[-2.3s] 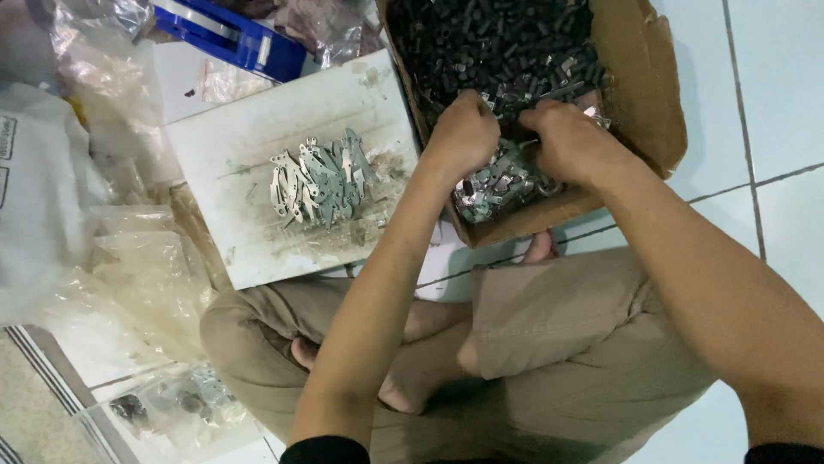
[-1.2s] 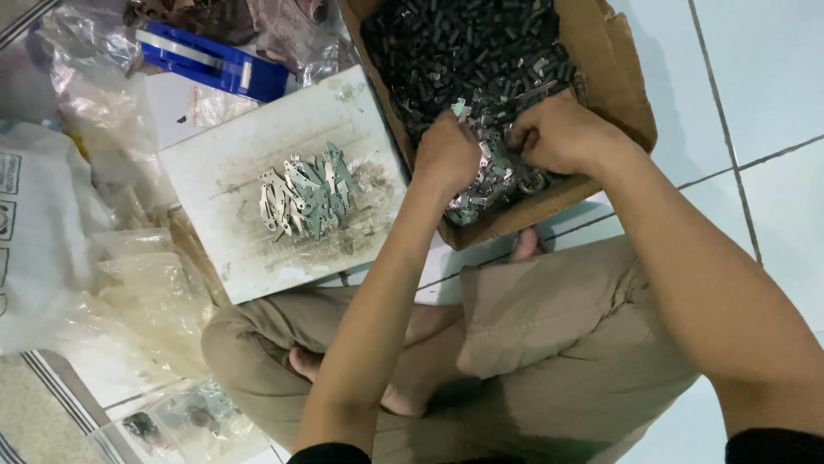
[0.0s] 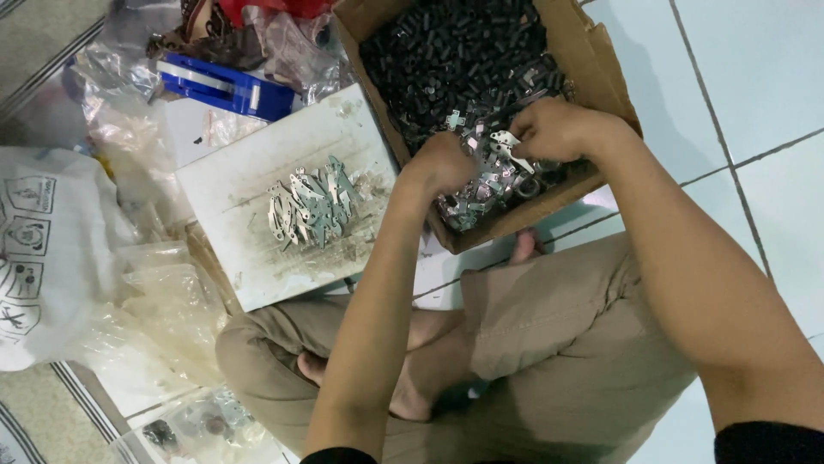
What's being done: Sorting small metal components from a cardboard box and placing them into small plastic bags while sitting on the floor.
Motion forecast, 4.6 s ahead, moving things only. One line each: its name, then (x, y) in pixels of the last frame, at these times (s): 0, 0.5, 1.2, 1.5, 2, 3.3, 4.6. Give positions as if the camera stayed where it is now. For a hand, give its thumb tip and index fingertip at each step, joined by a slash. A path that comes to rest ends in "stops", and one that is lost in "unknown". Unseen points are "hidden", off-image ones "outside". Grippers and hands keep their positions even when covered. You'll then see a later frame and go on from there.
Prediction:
bunch of flat metal plates: (510, 147) (487, 133) (484, 125) (430, 138) (290, 181) hidden hidden
left hand: (466, 163)/(463, 172) (478, 145)/(473, 149) (471, 138)/(474, 145) (405, 149)/(416, 150) (275, 212)/(266, 191) (453, 151)/(454, 154) (418, 134)/(425, 128)
right hand: (509, 155)/(517, 143) (490, 138)/(495, 139) (490, 128)/(494, 131) (432, 145)/(438, 142) (315, 199)/(315, 173) (529, 150)/(523, 141) (483, 149)/(474, 133)

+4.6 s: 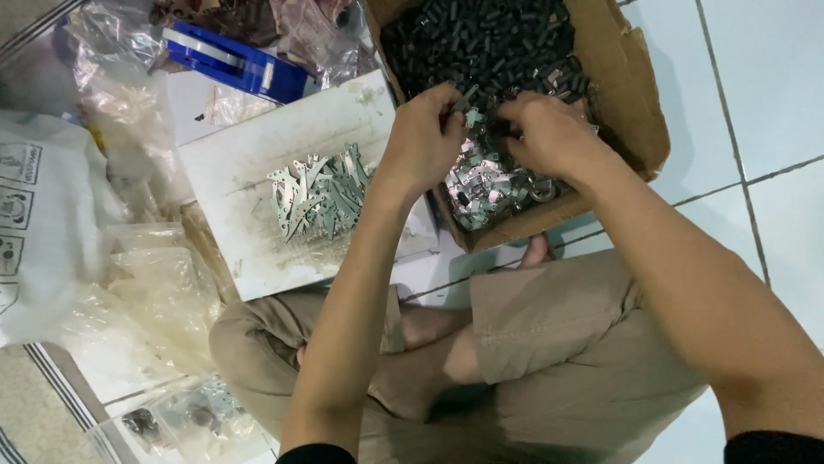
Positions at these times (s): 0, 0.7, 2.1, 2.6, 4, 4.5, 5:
left hand: (454, 121)/(461, 115) (478, 158)/(477, 154) (543, 194)/(543, 200) (528, 197)/(533, 188) (502, 120)/(512, 76) (494, 119)/(485, 58) (488, 120)/(471, 61)
right hand: (511, 143)/(502, 125) (537, 166)/(525, 164) (611, 176)/(614, 164) (602, 145)/(609, 127) (588, 80)/(555, 37) (579, 92)/(556, 42) (579, 89)/(557, 52)

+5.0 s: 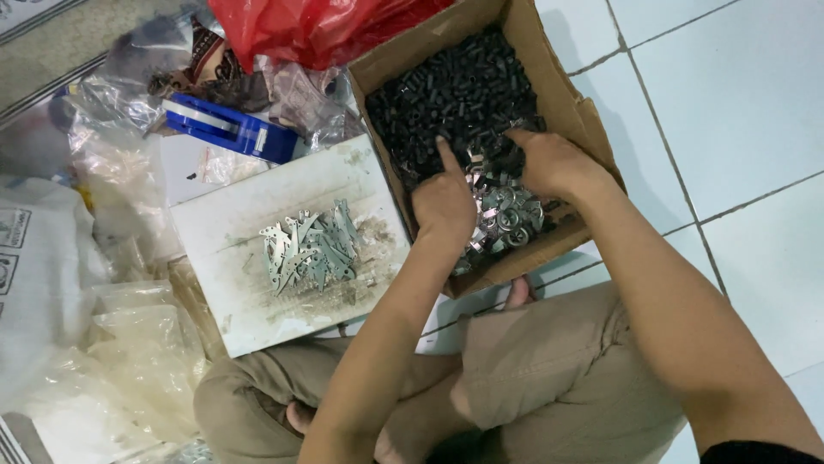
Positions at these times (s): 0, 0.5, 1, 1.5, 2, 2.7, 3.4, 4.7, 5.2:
small clear plastic bag: hidden hidden hidden hidden (122, 417) (340, 432) outside (359, 421) (370, 420)
small flat metal plate: hidden (467, 180) (359, 229) hidden hidden hidden hidden hidden hidden
left hand: (456, 190)/(437, 141) (456, 210)/(430, 152) (314, 265)/(271, 240) (247, 310)/(212, 299) (153, 409)/(166, 402) (318, 425)/(327, 406) outside (384, 439)/(364, 412) outside
right hand: (531, 165)/(511, 134) (474, 188)/(470, 177) (369, 244)/(371, 229) (363, 244)/(363, 229) (367, 243)/(370, 226) (342, 401)/(322, 366) outside (389, 460)/(360, 399) (399, 407)/(400, 404)

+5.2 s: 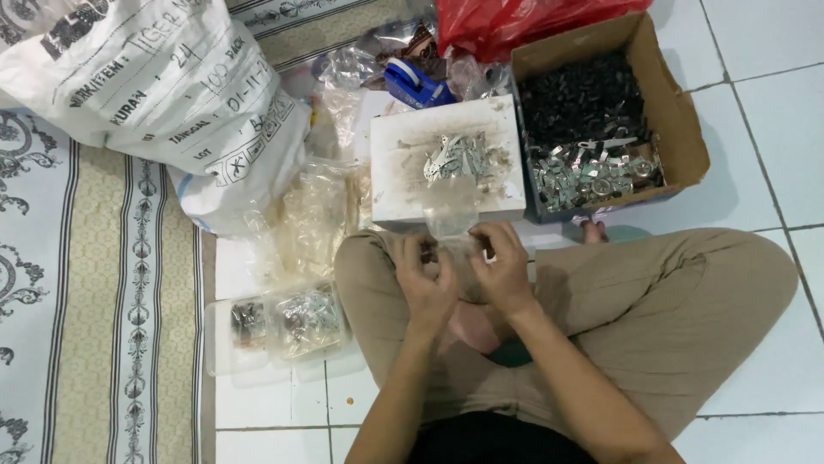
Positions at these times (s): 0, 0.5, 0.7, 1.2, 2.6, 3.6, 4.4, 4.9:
small clear plastic bag: (452, 219) (461, 242) (448, 235) (431, 214) (386, 172) stops
left hand: (439, 247)/(436, 241) (458, 250)/(461, 251) (460, 244)/(457, 247) (434, 237)/(433, 225) (410, 173)/(411, 174) (405, 174)/(408, 157) (415, 172)/(419, 156) (403, 165)/(407, 152)
right hand: (467, 242)/(470, 231) (477, 234)/(475, 235) (461, 255)/(456, 202) (463, 222)/(450, 199) (461, 168)/(464, 156) (436, 175)/(436, 165) (437, 172)/(446, 149) (427, 162)/(421, 139)

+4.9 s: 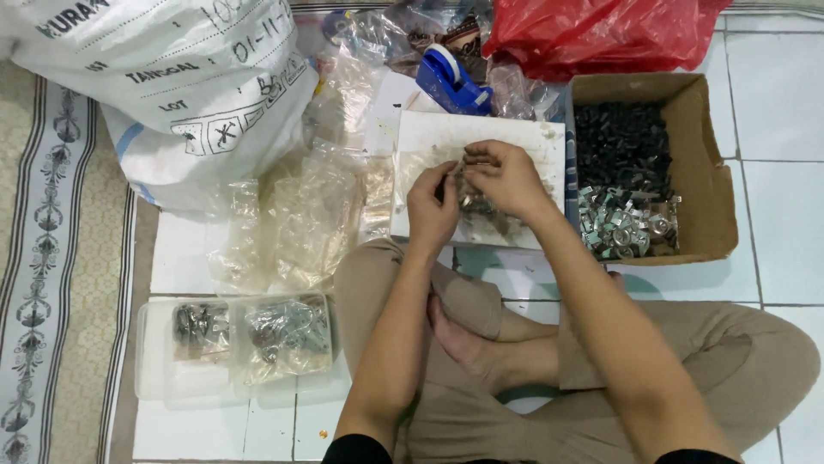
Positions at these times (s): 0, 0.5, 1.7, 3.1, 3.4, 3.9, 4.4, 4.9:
left hand: (449, 177)/(457, 164) (446, 179)/(455, 165) (454, 182)/(459, 172) (463, 181)/(470, 181) (447, 172)/(458, 171) stops
right hand: (469, 179)/(468, 149) (491, 194)/(525, 173) (504, 190)/(514, 179) (476, 168)/(478, 163) (483, 183)/(472, 172) (482, 210)/(520, 186) (498, 198)/(505, 190) (514, 188)/(513, 189)

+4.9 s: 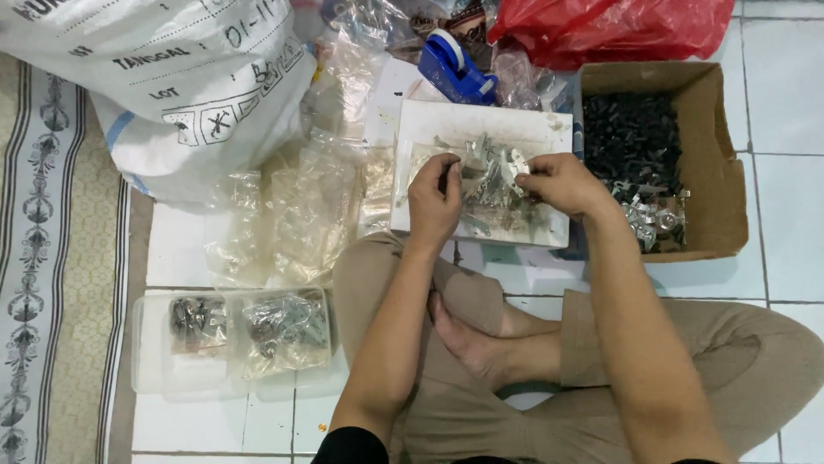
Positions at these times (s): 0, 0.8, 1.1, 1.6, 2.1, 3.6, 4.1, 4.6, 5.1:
small clear plastic bag: (427, 161) (427, 165) (416, 163) (430, 174) (436, 168) (435, 162) (430, 169) (431, 171) (423, 177)
left hand: (453, 165)/(460, 161) (461, 166)/(467, 163) (428, 156)/(439, 154) (451, 173)/(460, 173) (457, 178)/(465, 176) (426, 200)/(420, 179) (425, 216)/(419, 196) (431, 220)/(423, 219) (440, 183)/(438, 150)
right hand: (523, 181)/(523, 181) (471, 164)/(470, 160) (492, 168)/(484, 152) (481, 238)/(480, 233) (501, 207)/(498, 204) (445, 195)/(450, 189) (465, 200)/(461, 165) (456, 206)/(457, 201) (470, 235)/(471, 231)

